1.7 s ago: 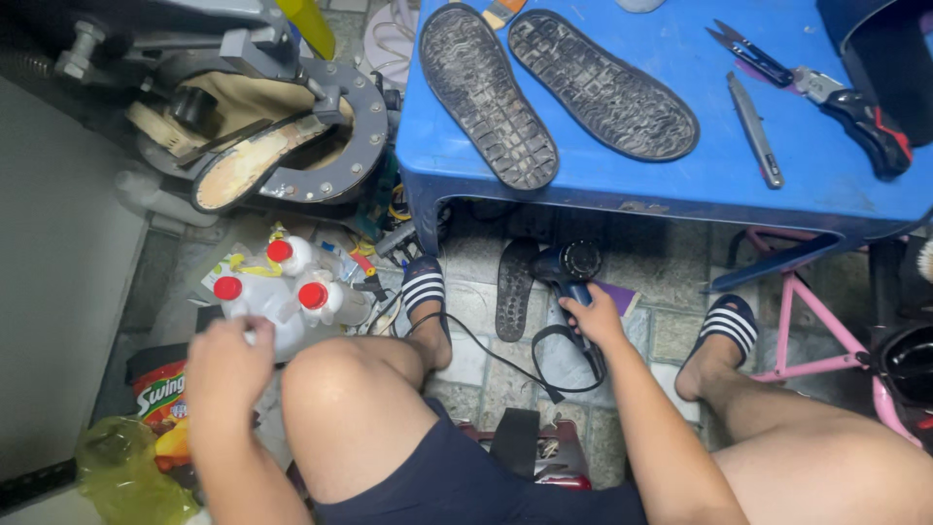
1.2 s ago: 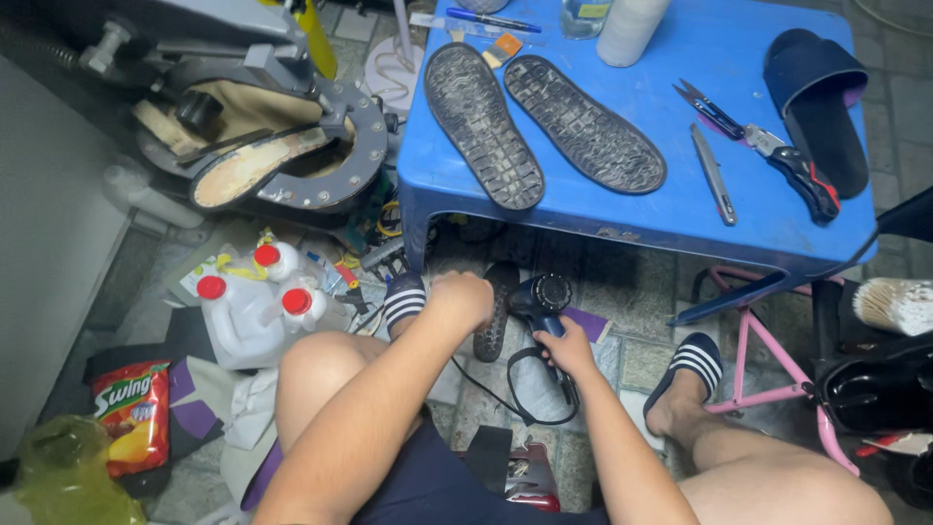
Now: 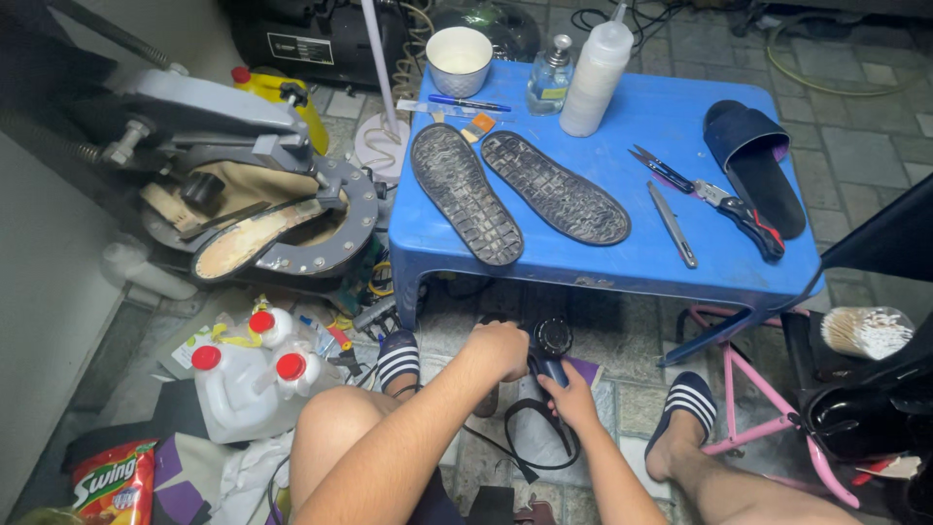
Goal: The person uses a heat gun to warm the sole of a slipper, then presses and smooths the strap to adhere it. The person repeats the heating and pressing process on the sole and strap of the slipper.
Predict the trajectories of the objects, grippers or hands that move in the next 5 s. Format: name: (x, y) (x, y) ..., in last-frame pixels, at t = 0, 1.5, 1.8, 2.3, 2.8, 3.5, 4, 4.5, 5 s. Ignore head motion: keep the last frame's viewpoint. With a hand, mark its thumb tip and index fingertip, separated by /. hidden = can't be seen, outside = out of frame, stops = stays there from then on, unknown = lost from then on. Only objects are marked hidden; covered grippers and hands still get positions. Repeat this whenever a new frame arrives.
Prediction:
dark blue heat gun: (551, 349) (549, 351) (548, 348) (539, 359) (545, 352) (537, 359) (545, 347) (534, 360) (544, 349)
left hand: (514, 371)/(513, 351) (494, 356)/(503, 341) (493, 356)/(503, 340) (500, 351)/(506, 338) (497, 360)/(505, 345) stops
right hand: (538, 380)/(551, 361) (540, 382)/(552, 366) (541, 378)/(546, 376) (537, 391)/(539, 389) (538, 380)/(543, 374) (534, 395)/(538, 385) (537, 377)/(543, 373) (532, 395)/(536, 384) (537, 379)/(543, 372)

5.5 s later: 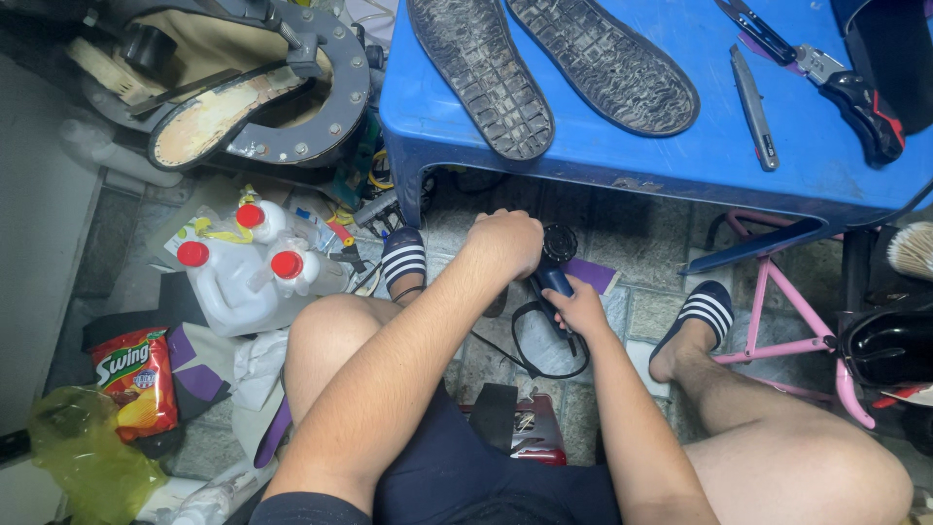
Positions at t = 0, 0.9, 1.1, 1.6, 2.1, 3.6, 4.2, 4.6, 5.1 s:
dark blue heat gun: (553, 255) (552, 254) (558, 250) (586, 246) (594, 248) (550, 252) (545, 251) (560, 239) (566, 246)
left hand: (513, 266)/(523, 244) (516, 263)/(524, 244) (517, 254)/(520, 244) (483, 214)/(502, 229) (478, 219)/(496, 227) (505, 270)/(483, 261) (507, 272)/(493, 230) (507, 270)/(496, 241) (505, 269)/(498, 243)
right hand: (544, 292)/(550, 279) (545, 291)/(551, 280) (549, 286)/(556, 273) (591, 284)/(588, 283) (599, 285)/(596, 285) (550, 284)/(554, 276) (548, 284)/(551, 278) (554, 275)/(560, 267) (565, 281)/(571, 269)

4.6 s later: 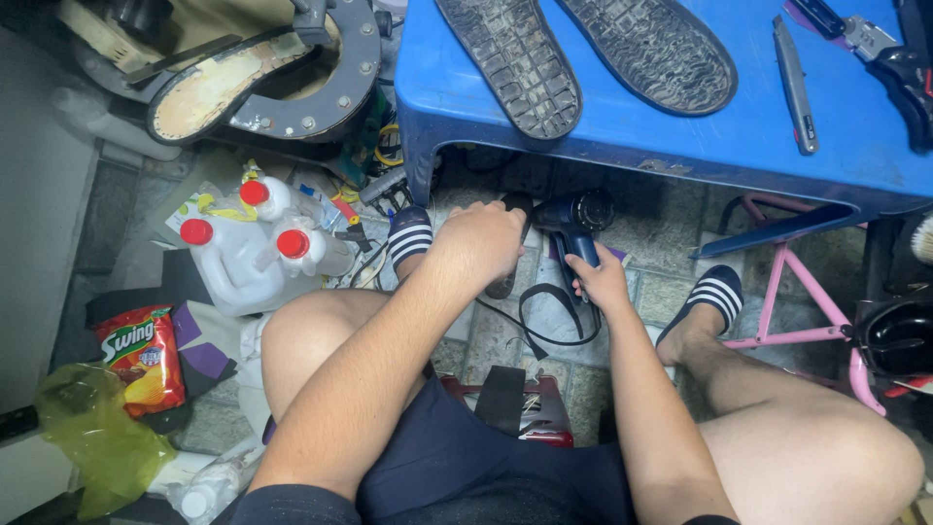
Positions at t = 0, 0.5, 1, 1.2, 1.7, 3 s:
dark blue heat gun: (573, 220) (579, 227) (582, 236) (585, 241) (585, 230) (584, 231)
left hand: (522, 255)/(510, 224) (519, 254)/(512, 227) (511, 250)/(514, 226) (510, 249)/(513, 229) (501, 251)/(509, 229) (505, 254)/(512, 232)
right hand: (567, 258)/(572, 249) (578, 263)/(583, 251) (583, 272)/(588, 264) (586, 274)/(590, 270) (582, 266)/(588, 252) (582, 267)/(588, 254)

